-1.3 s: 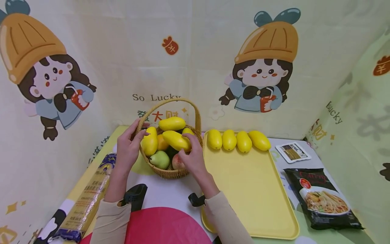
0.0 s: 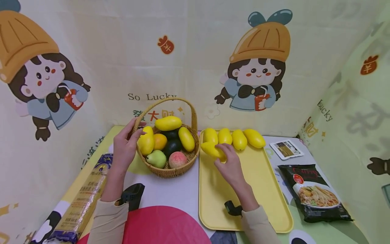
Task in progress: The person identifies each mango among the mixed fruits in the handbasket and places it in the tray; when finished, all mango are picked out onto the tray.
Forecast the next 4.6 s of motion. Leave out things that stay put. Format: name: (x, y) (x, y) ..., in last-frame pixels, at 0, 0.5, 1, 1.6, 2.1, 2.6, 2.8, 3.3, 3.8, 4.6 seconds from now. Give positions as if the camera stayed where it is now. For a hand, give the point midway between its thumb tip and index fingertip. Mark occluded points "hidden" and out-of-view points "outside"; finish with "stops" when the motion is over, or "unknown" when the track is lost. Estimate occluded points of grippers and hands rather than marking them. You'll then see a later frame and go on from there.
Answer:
yellow mango: (213, 150) (209, 157) stops
yellow mango: (146, 141) (146, 141) (146, 141) (146, 141) (146, 141) (146, 141) (146, 141) (145, 139) (145, 137) (155, 138)
right hand: (217, 154) (210, 162) (208, 160) (204, 154) (181, 151) (157, 147) (150, 144) (141, 140) (141, 141) (155, 139)

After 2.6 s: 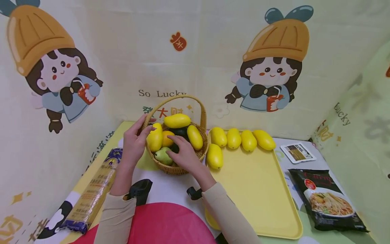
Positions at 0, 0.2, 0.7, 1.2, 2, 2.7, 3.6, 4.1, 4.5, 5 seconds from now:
yellow mango: (155, 138) (155, 138) (155, 135) (155, 134) (164, 135) (185, 137) (229, 146) (233, 159) stops
right hand: (165, 144) (158, 141) (150, 137) (150, 137) (164, 136) (185, 140) (229, 150) (235, 161) (233, 160) (235, 157)

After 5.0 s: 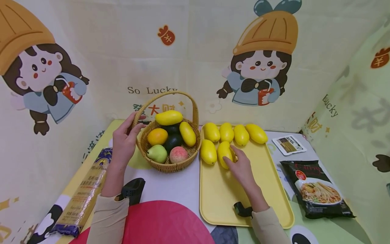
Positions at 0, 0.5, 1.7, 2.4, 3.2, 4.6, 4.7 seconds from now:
yellow mango: (188, 134) (188, 134) (185, 133) (184, 130) (183, 129) (194, 136) (197, 137)
right hand: (228, 152) (223, 146) (184, 137) (181, 136) (180, 134) (194, 138) (198, 139)

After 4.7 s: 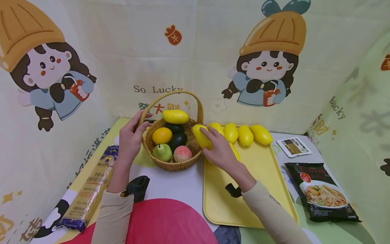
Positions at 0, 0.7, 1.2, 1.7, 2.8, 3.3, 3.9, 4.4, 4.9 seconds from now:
yellow mango: (202, 137) (237, 145) (248, 155) (246, 156) (245, 152) (247, 154) stops
right hand: (203, 139) (237, 146) (250, 155) (248, 153) (243, 147) (216, 141) (198, 131) (185, 120) (177, 112)

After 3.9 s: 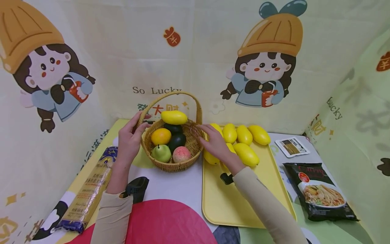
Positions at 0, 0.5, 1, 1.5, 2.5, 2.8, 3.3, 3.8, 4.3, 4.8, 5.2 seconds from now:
yellow mango: (174, 117) (174, 117) (172, 117) (170, 118) (175, 126) (178, 129) (191, 133) (212, 135) (242, 135) (262, 146) (263, 154)
right hand: (197, 132) (184, 121) (176, 113) (170, 117) (175, 125) (178, 128) (190, 133) (213, 137) (243, 136) (265, 147) (264, 154)

